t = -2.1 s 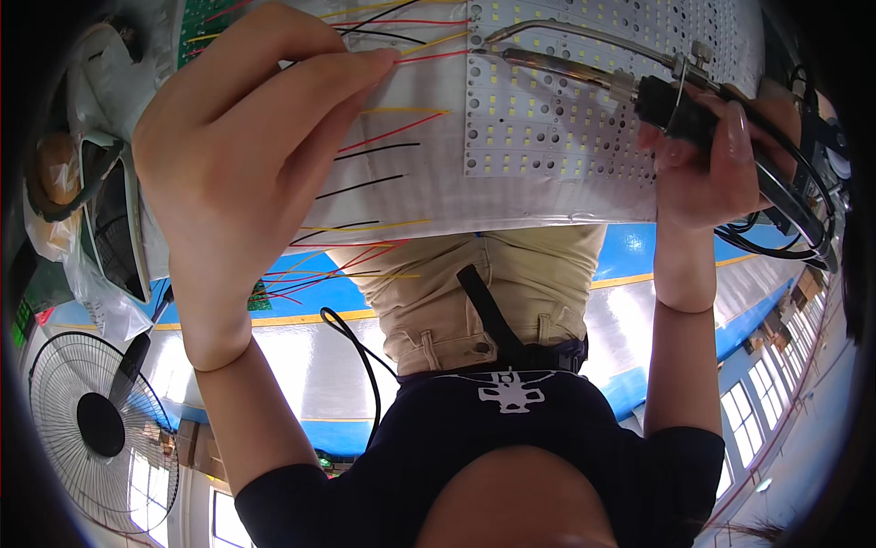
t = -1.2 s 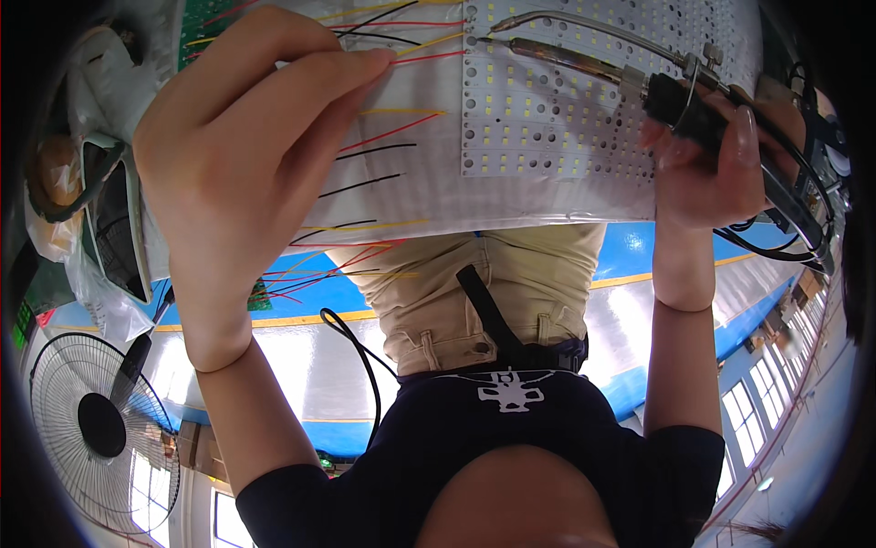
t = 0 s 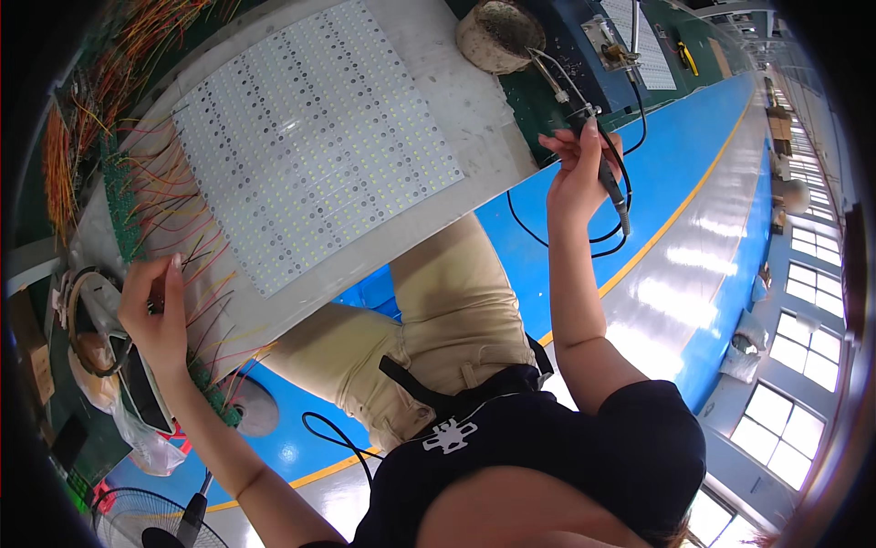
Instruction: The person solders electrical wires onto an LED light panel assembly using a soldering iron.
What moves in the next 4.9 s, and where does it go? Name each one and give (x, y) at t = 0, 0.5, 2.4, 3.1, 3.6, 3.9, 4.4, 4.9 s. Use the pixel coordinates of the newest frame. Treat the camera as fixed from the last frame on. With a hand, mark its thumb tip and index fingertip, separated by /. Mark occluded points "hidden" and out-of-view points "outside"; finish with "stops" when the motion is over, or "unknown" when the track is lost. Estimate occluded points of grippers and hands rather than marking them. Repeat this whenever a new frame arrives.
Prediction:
soldering iron with solder feed tube: (586, 130) (581, 125) (491, 113) (391, 151) (386, 158) (384, 162) stops
left hand: (170, 264)/(171, 262) (141, 275)/(144, 282) (160, 315)/(157, 344) (138, 324)/(132, 320) (162, 301)/(155, 290) (174, 296)/(170, 283) (177, 305)/(170, 299) (186, 299)/(175, 287)
right hand: (594, 127)/(590, 139) (604, 126)/(588, 133) (543, 101)/(502, 149) (416, 128)/(408, 135) (408, 138)/(405, 142) (403, 138)/(403, 141) stops

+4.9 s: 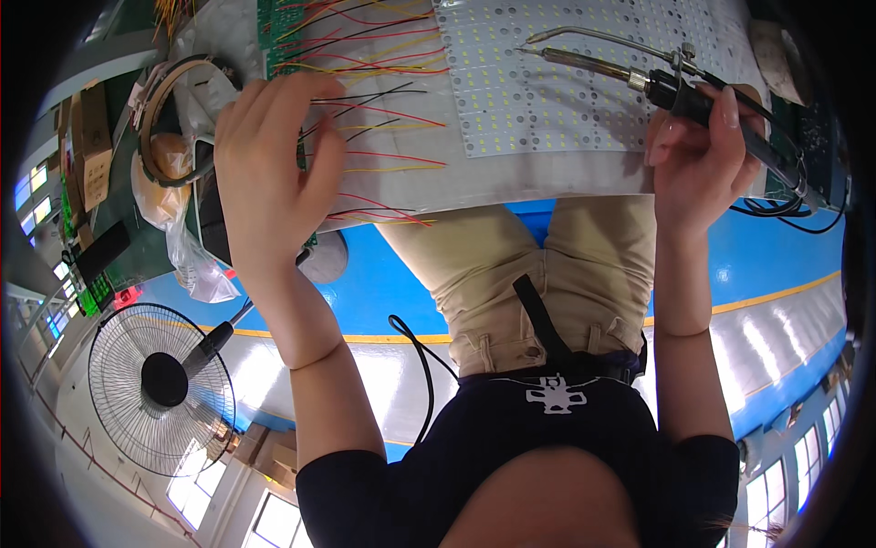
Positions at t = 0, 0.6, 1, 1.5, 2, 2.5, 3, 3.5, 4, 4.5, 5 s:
soldering iron with solder feed tube: (676, 96) (676, 96) (667, 95) (610, 78) (640, 94) (635, 94) (617, 92) (619, 91) (616, 91) (606, 92) (616, 94)
yellow wire: (407, 77) (407, 77) (407, 77) (439, 92) (442, 94) (445, 89) stops
left hand: (340, 114)/(333, 94) (354, 94)/(347, 87) (372, 94)/(373, 78) (404, 107)/(403, 95) (409, 111)/(409, 91) (414, 118)/(417, 92) stops
right hand: (719, 96)/(703, 91) (720, 96)/(699, 90) (708, 93)/(696, 91) (635, 52)/(656, 68) (653, 65)/(683, 89) (657, 72)/(695, 72) (635, 64)/(656, 80) (637, 62)/(652, 80) (642, 65)/(663, 81) (606, 61)/(637, 77) (624, 58)/(647, 76)

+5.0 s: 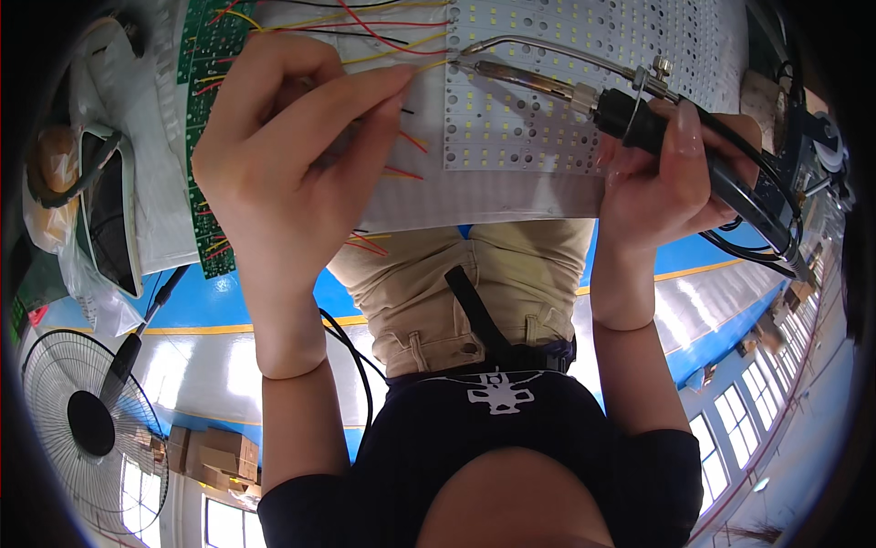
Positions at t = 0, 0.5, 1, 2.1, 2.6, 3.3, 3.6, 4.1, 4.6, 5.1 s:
yellow wire: (428, 66) (428, 66) (430, 66) (405, 66) stops
red wire: (413, 141) (413, 141) (413, 141) (410, 115) (411, 114) (398, 117) (395, 118) (400, 82) (412, 84) (416, 83)
left hand: (372, 102)/(395, 64) (369, 102)/(391, 66) (371, 99)/(395, 65) (342, 135)/(374, 107) (360, 112)/(383, 91) (324, 135)/(353, 100) (321, 122)/(354, 92) (332, 104)/(355, 87) (359, 117)/(377, 91) (365, 116)/(384, 89)
right hand: (656, 89)/(666, 109) (659, 89)/(663, 111) (659, 98)/(662, 121) (693, 106)/(692, 123) (690, 106)/(689, 119) (689, 105)/(688, 124) (692, 104)/(689, 122) (683, 105)/(684, 119) (675, 100)/(676, 118) (672, 99)/(675, 117)

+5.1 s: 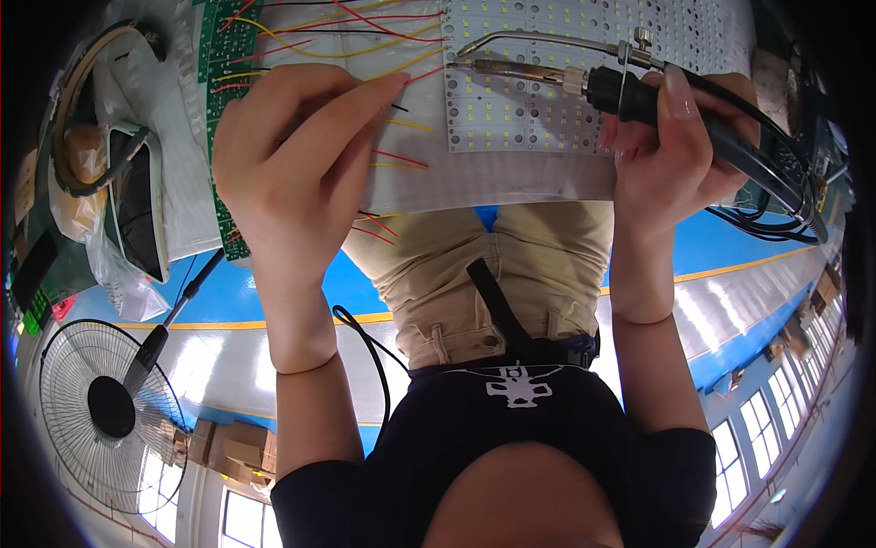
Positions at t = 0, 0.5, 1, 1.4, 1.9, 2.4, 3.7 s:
left hand: (376, 109)/(391, 82) (376, 108)/(391, 81) (359, 107)/(387, 77) stops
right hand: (675, 77)/(680, 95) (677, 75)/(681, 97) (665, 69)/(674, 94) (655, 74)/(672, 102) (642, 76)/(661, 99) (656, 82)/(679, 90) (674, 87)/(682, 98)

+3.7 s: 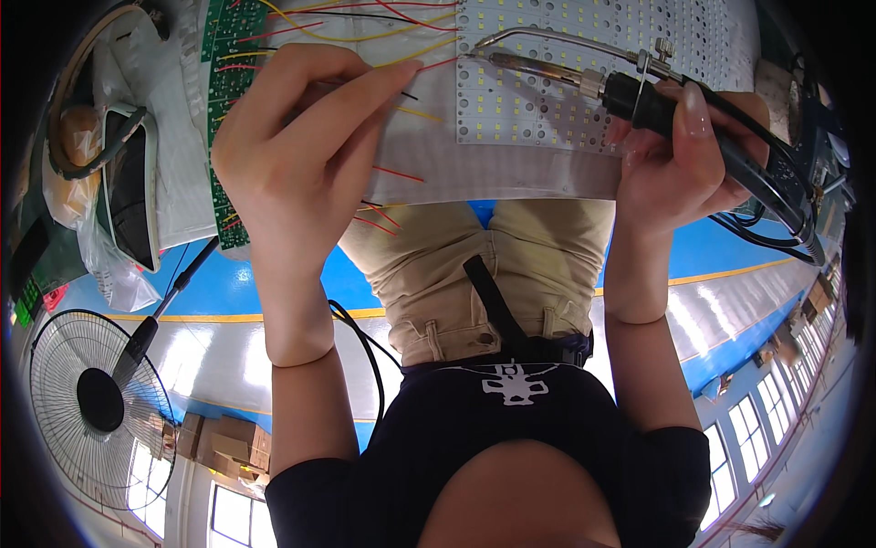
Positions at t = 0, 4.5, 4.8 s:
red wire: (437, 64) (412, 65) (412, 65)
left hand: (370, 96)/(397, 65) (386, 94)/(396, 54) (256, 133)/(236, 110)

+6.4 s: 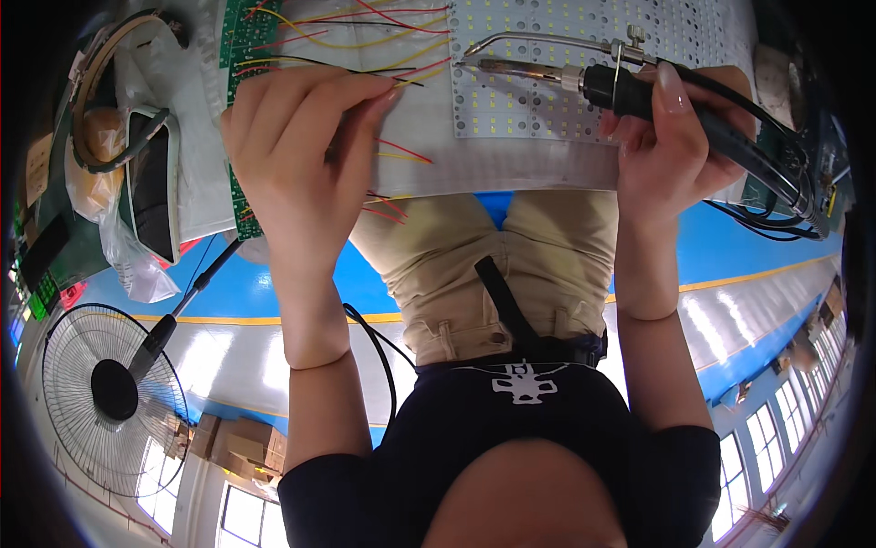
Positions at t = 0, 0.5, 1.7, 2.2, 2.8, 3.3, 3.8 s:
right hand: (665, 75)/(674, 84) (675, 74)/(684, 88) (676, 75)/(686, 87) (666, 72)/(677, 88) (681, 76)/(693, 84) (668, 73)/(679, 84) (673, 75)/(684, 83)

